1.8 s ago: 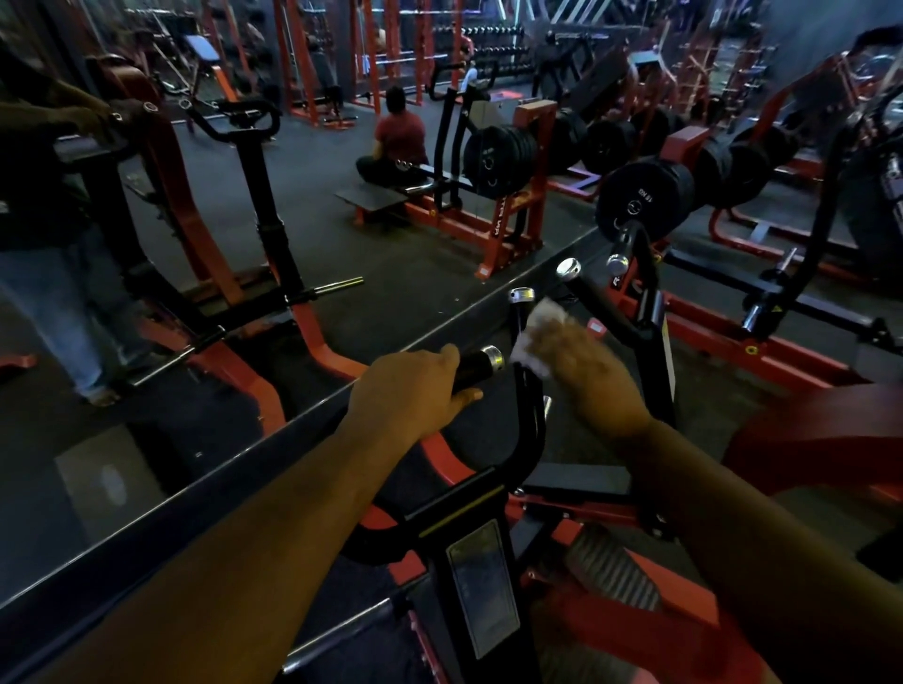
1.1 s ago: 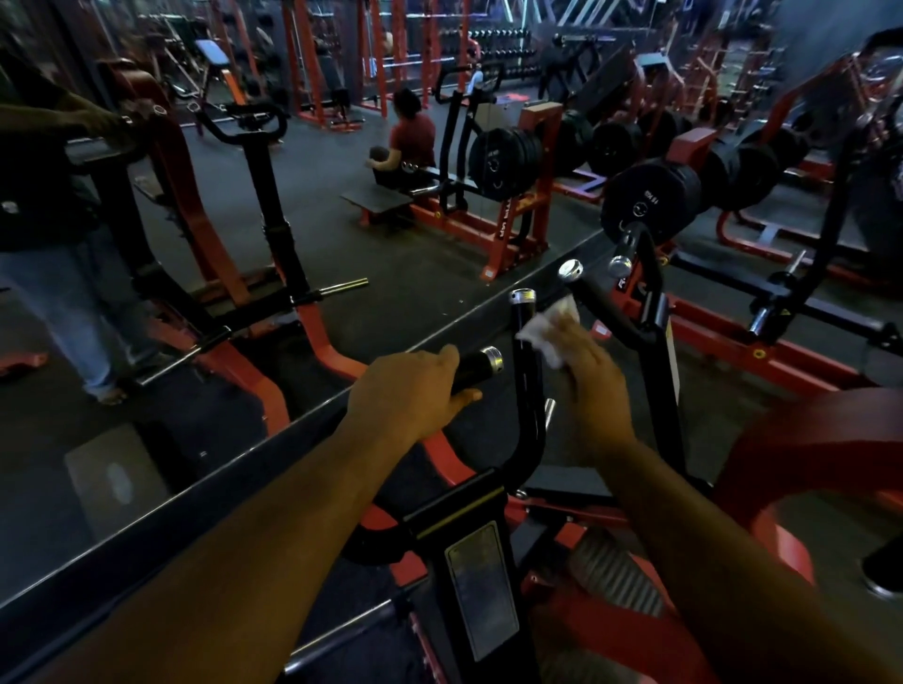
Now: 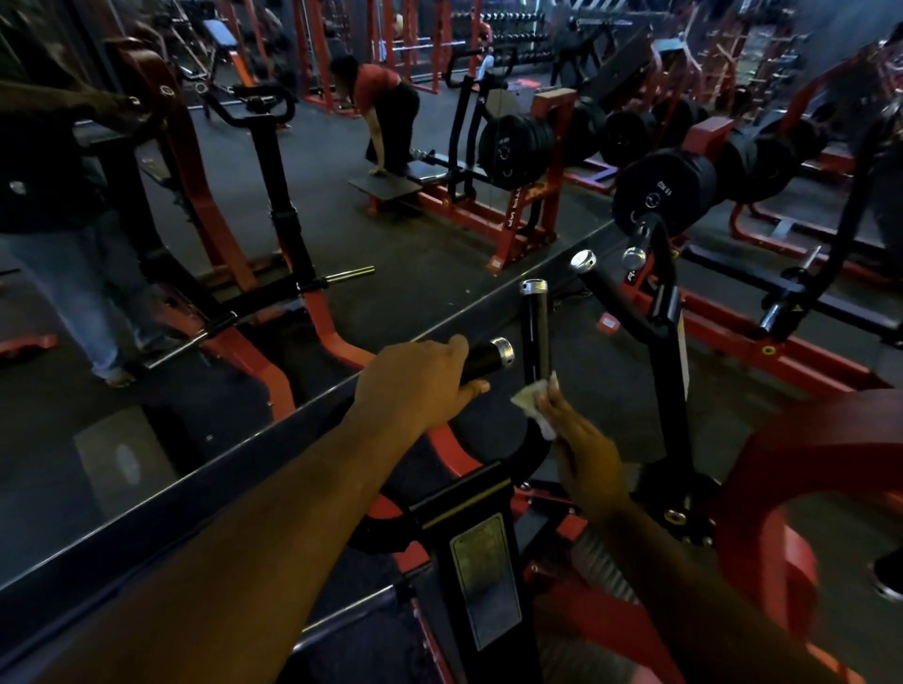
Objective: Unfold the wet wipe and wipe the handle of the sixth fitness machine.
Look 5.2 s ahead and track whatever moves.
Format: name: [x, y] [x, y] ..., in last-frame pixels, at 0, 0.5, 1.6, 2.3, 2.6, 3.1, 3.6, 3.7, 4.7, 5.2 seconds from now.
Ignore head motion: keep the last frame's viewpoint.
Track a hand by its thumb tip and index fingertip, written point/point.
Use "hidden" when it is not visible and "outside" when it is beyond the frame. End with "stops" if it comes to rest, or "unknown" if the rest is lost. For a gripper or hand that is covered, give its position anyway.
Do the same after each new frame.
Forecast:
white wet wipe: [533, 403] [546, 303] [542, 447] [530, 426] [540, 310] [548, 433] [533, 362] [537, 409] [553, 388] [534, 450]
right hand: [551, 427]/[542, 386] [549, 308]/[523, 316] [562, 489]/[540, 435] [535, 456]/[515, 439] [557, 340]/[523, 306] [560, 460]/[538, 423] [539, 396]/[521, 361] [553, 443]/[524, 406] [562, 414]/[553, 373] [528, 482]/[513, 447]

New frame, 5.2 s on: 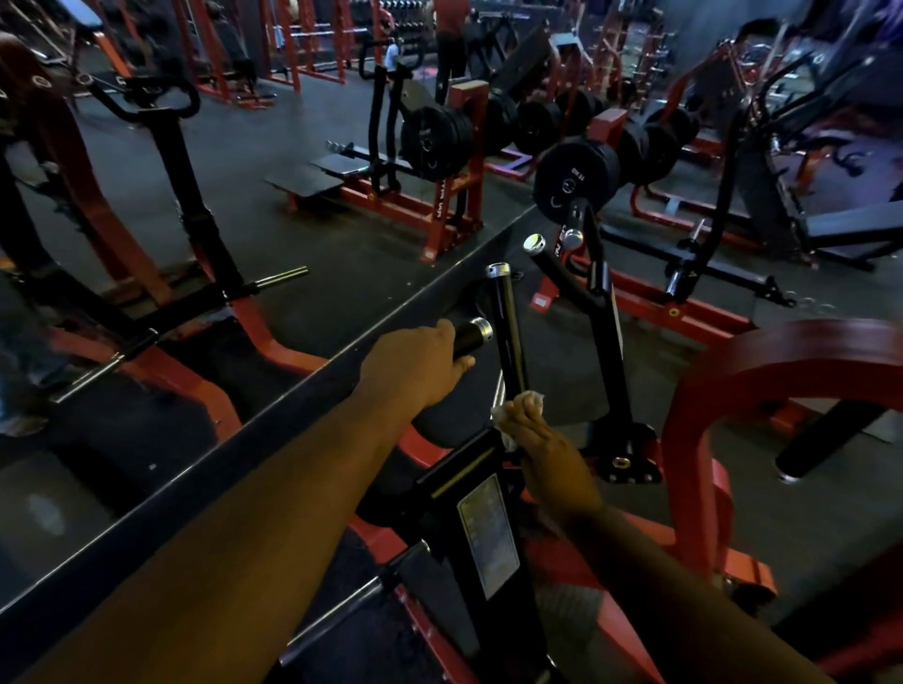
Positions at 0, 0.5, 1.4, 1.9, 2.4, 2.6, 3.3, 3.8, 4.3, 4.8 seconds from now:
white wet wipe: [516, 413] [504, 416] [516, 350] [525, 293] [533, 370] [536, 431] [500, 378] [506, 339] [506, 418] [522, 432]
right hand: [516, 441]/[497, 414] [507, 441]/[482, 418] [525, 381]/[500, 344] [528, 292]/[517, 291] [531, 366]/[514, 378] [529, 422]/[517, 436] [501, 403]/[496, 393] [524, 375]/[493, 346] [516, 425]/[494, 410] [530, 437]/[516, 417]

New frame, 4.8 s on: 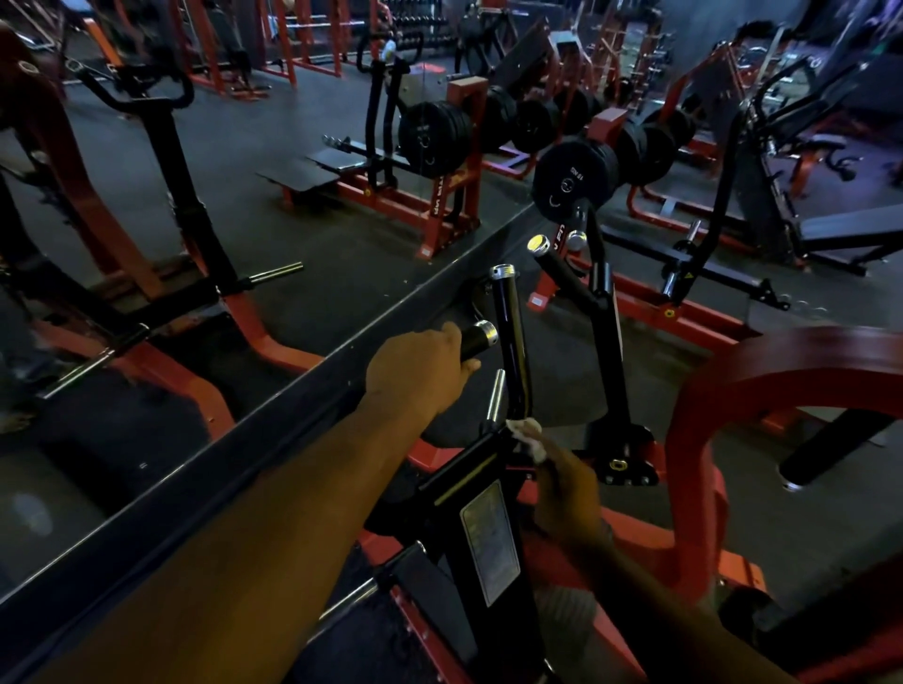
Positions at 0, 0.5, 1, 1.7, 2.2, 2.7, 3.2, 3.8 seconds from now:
white wet wipe: [526, 437] [523, 293] [548, 404] [530, 356] [542, 427] [527, 424] [460, 332] [462, 339]
left hand: [475, 355]/[444, 340] [475, 354]/[443, 335] [475, 354]/[444, 335] [474, 354]/[441, 337] [474, 354]/[441, 339] [472, 359]/[439, 343] [377, 417]/[358, 370] [372, 418]/[353, 370]
right hand: [534, 442]/[520, 422] [514, 302]/[504, 294] [556, 427]/[547, 401] [526, 346]/[496, 350] [543, 423]/[530, 434] [528, 446]/[511, 428] [452, 365]/[438, 338] [449, 377]/[433, 349]

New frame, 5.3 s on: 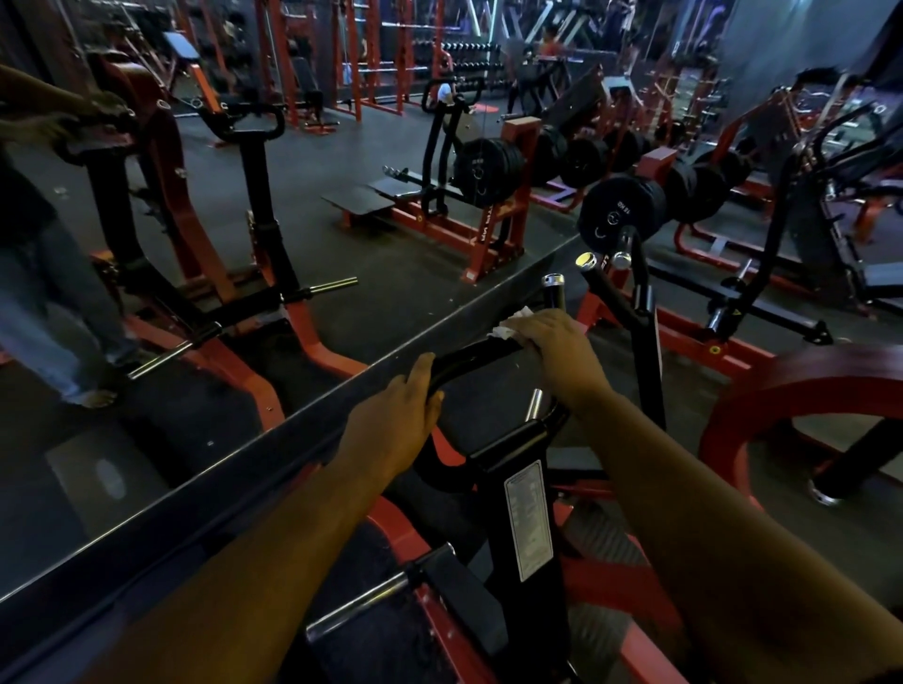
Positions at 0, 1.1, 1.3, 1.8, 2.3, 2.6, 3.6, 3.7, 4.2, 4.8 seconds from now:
white wet wipe: [511, 326] [482, 336] [453, 351] [474, 348] [493, 343] [529, 333] [486, 369] [535, 375] [463, 387] [460, 348]
left hand: [439, 389]/[425, 349] [438, 390]/[426, 349] [442, 392]/[438, 351] [439, 392]/[427, 351] [440, 390]/[427, 352] [441, 390]/[428, 350] [438, 392]/[425, 351] [438, 390]/[423, 350] [438, 390]/[425, 347] [413, 411]/[406, 363]
right hand: [522, 336]/[506, 323] [491, 353]/[472, 339] [470, 369]/[440, 346] [475, 378]/[452, 355] [490, 380]/[480, 344] [535, 359]/[530, 328] [494, 380]/[486, 356] [544, 380]/[542, 366] [453, 392]/[438, 388] [461, 384]/[447, 348]

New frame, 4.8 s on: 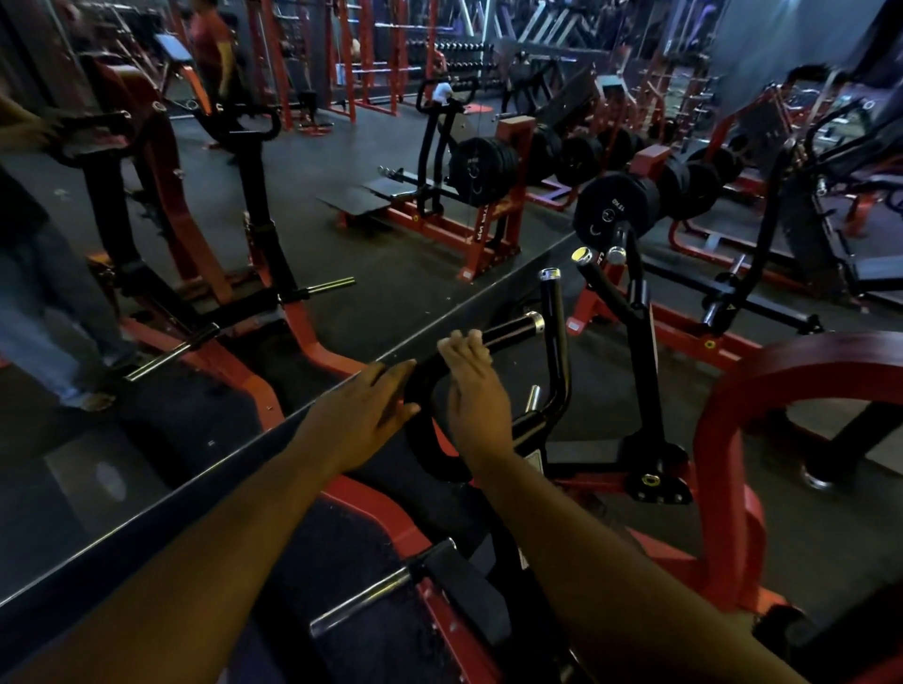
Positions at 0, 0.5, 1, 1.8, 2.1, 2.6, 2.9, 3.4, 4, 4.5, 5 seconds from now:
white wet wipe: [460, 341] [430, 447] [432, 434] [551, 396] [569, 315] [554, 373] [555, 301] [558, 392] [569, 341] [573, 361] [579, 417]
left hand: [416, 403]/[408, 357] [433, 384]/[441, 345] [429, 384]/[438, 345] [485, 359]/[466, 328] [508, 348]/[480, 327] [508, 341]/[484, 331] stops
right hand: [462, 376]/[447, 342] [442, 490]/[422, 458] [435, 478]/[427, 432] [565, 428]/[538, 400] [580, 341]/[564, 314] [583, 407]/[552, 375] [577, 331]/[556, 299] [574, 409]/[552, 388] [575, 364]/[571, 336] [574, 382]/[570, 360] [576, 425]/[564, 420]

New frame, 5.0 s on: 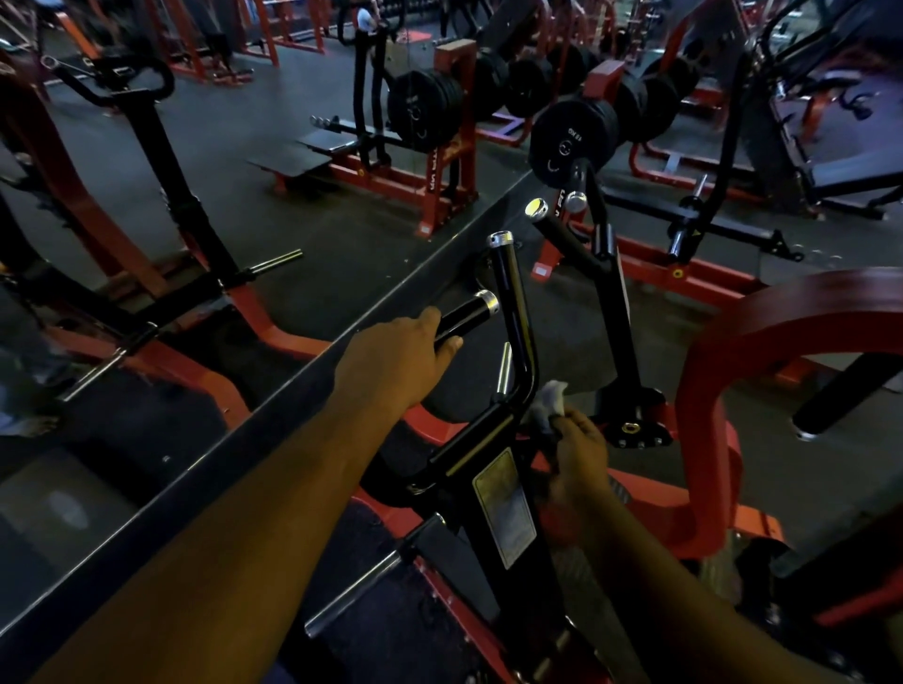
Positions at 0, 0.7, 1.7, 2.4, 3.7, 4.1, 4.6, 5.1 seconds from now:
white wet wipe: [550, 402] [501, 251] [524, 380] [508, 342] [358, 457] [425, 461] [429, 457] [512, 397]
left hand: [459, 333]/[431, 320] [457, 333]/[428, 327] [456, 333]/[430, 317] [431, 345]/[419, 311] [319, 415]/[314, 368] [362, 438]/[344, 367] [387, 412]/[367, 345] [426, 375]/[404, 325]
right hand: [547, 411]/[534, 408] [534, 274]/[507, 250] [544, 425]/[521, 380] [524, 382]/[512, 351] [376, 508]/[339, 472] [437, 499]/[416, 461] [439, 499]/[427, 460] [538, 427]/[518, 399]

